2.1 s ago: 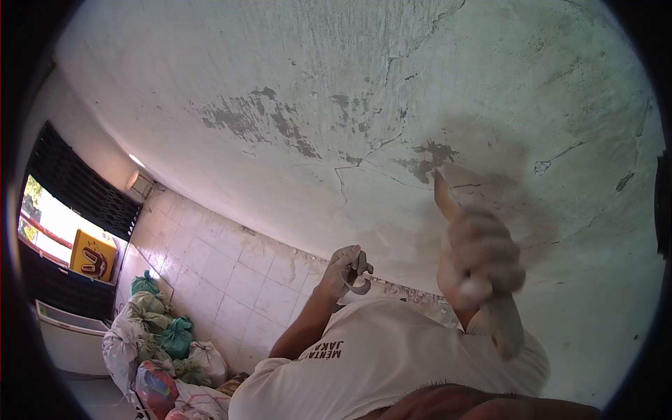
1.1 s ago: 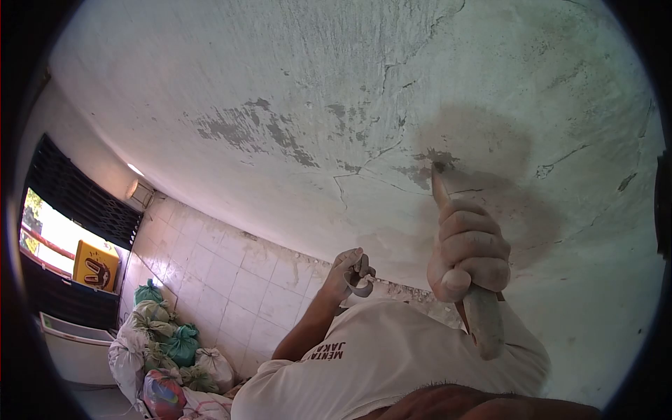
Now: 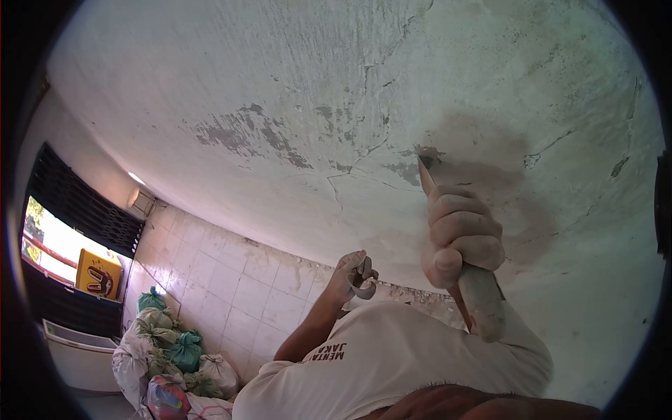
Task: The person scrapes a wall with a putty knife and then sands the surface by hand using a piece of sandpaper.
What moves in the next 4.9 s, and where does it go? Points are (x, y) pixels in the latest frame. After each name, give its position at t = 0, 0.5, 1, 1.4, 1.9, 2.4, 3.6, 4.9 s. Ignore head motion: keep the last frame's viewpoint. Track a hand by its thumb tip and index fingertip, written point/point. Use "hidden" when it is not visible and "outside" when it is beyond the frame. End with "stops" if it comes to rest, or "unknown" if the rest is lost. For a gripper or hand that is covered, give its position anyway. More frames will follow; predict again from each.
putty knife with gray handle: (461, 247) (465, 249) (470, 265) (463, 253) (460, 237) (455, 247) (469, 273) (461, 265)
right hand: (441, 260)/(453, 248) (449, 289)/(459, 265) (431, 297)/(461, 272) (443, 274)/(457, 261) (423, 247)/(447, 238) (437, 257)/(447, 246) (431, 284)/(463, 279) (430, 276)/(457, 271)

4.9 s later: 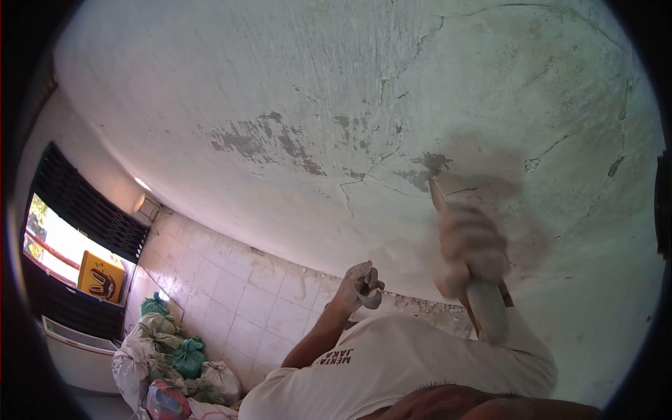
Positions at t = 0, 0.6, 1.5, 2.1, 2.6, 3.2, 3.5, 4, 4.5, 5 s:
putty knife with gray handle: (469, 257) (476, 273) (469, 248) (467, 255) (460, 254) (477, 262) (480, 267) (475, 267) (468, 262) (471, 255)
right hand: (442, 268)/(465, 264) (443, 272)/(463, 267) (437, 262)/(463, 263) (435, 261)/(455, 261) (429, 262)/(453, 261) (459, 282)/(469, 268) (452, 289)/(473, 281) (459, 281)/(469, 273) (436, 262)/(456, 259) (444, 262)/(465, 262)

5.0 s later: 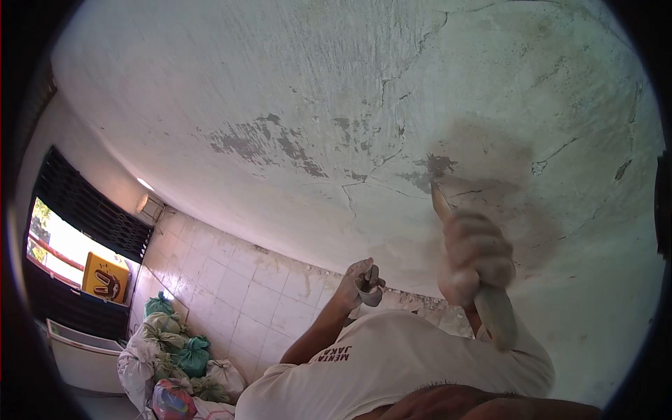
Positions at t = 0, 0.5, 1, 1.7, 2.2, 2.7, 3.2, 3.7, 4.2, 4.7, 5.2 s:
putty knife with gray handle: (476, 265) (474, 263) (470, 263) (464, 246) (462, 251) (462, 254) (480, 269) (488, 270) (490, 271) (471, 270) (471, 269)
right hand: (448, 272)/(469, 270) (442, 273)/(466, 271) (445, 277)/(465, 272) (435, 253)/(459, 258) (434, 255)/(459, 260) (447, 286)/(463, 271) (460, 282)/(471, 272) (482, 282)/(484, 277) (495, 294)/(489, 286) (448, 278)/(466, 279) (446, 274)/(466, 278)

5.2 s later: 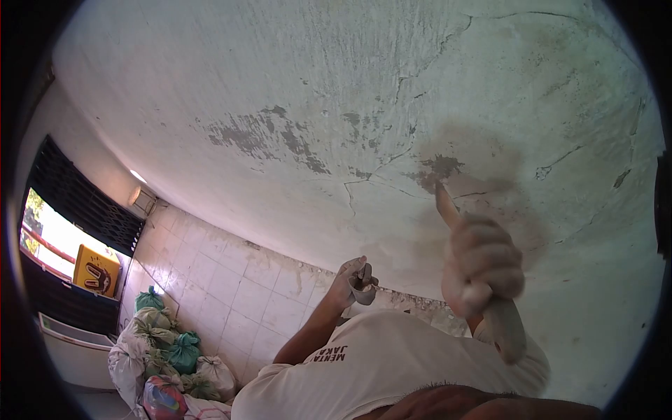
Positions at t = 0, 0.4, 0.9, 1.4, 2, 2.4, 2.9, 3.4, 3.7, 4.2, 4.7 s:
putty knife with gray handle: (482, 270) (472, 241) (473, 252) (475, 246) (469, 265) (479, 270) (484, 286) (476, 278) (473, 284) (472, 286) (454, 273)
folded piece of sandpaper: (363, 289) (364, 288) (363, 288) (365, 289) (364, 291) (365, 291) (364, 293) (368, 297) (366, 293) (358, 280) (346, 269)
left hand: (361, 256)/(358, 274) (362, 256)/(359, 274) (360, 255)/(358, 274) (363, 255)/(360, 274) (363, 258)/(361, 276) (362, 259)/(359, 277) (362, 260)/(361, 278) (361, 262)/(363, 283) (342, 257)/(359, 278) (326, 258)/(354, 273) (317, 237)/(344, 258)
right hand: (458, 274)/(476, 278) (446, 251)/(467, 257) (436, 261)/(467, 255) (452, 248)/(469, 246) (444, 261)/(465, 268) (448, 268)/(468, 267) (454, 287)/(471, 281) (447, 287)/(469, 284) (433, 272)/(455, 276) (461, 306)/(469, 284) (447, 282)/(454, 268)

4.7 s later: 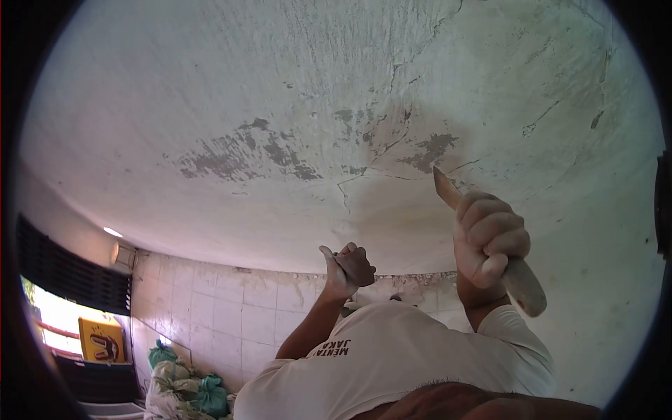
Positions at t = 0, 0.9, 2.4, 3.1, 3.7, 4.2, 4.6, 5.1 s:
putty knife with gray handle: (487, 240) (454, 270) (423, 220) (425, 222) (422, 229) (420, 212) (416, 211) (410, 224)
folded piece of sandpaper: (356, 268) (338, 248) (343, 249) (344, 247) (339, 249) (332, 250) stops
left hand: (318, 245)/(351, 258) (323, 231)/(338, 239) (332, 233)/(338, 240) (336, 233)/(340, 239) (335, 236)/(338, 242) (330, 238)/(330, 244) (327, 238)/(327, 243) (324, 239)/(325, 244)
right hand: (488, 251)/(483, 236) (446, 294)/(462, 269) (429, 199)/(418, 215) (429, 201)/(416, 208) (428, 206)/(417, 216) (422, 195)/(416, 200) (423, 187)/(413, 195) (414, 206)/(404, 215)

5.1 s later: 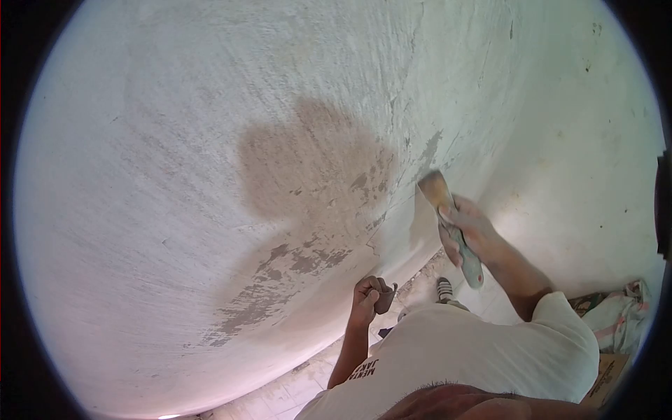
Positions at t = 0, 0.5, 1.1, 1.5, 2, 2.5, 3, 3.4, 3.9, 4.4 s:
putty knife with gray handle: (453, 226) (462, 234) (457, 231) (452, 240) (451, 224) (452, 290) (488, 232) (541, 160) (552, 173) (540, 183)
folded piece of sandpaper: (384, 299) (386, 298) (390, 302) (381, 314) (406, 316) (421, 309) (459, 284) (439, 281) (441, 294) (435, 297)
left hand: (376, 294)/(376, 297) (376, 293)/(377, 297) (380, 297)/(380, 300) (358, 295)/(371, 313) (400, 294)/(398, 307) (411, 288)/(418, 287) (446, 264)/(452, 263) (415, 281)/(423, 273) (427, 295)/(425, 292) (421, 303)/(416, 297)
right hand: (446, 210)/(439, 223) (454, 211)/(448, 225) (450, 211)/(444, 225) (445, 217)/(439, 232) (445, 198)/(441, 215) (442, 280)/(428, 287) (481, 232)/(472, 227) (553, 160)/(528, 166) (575, 192)/(539, 177) (542, 209)/(525, 191)

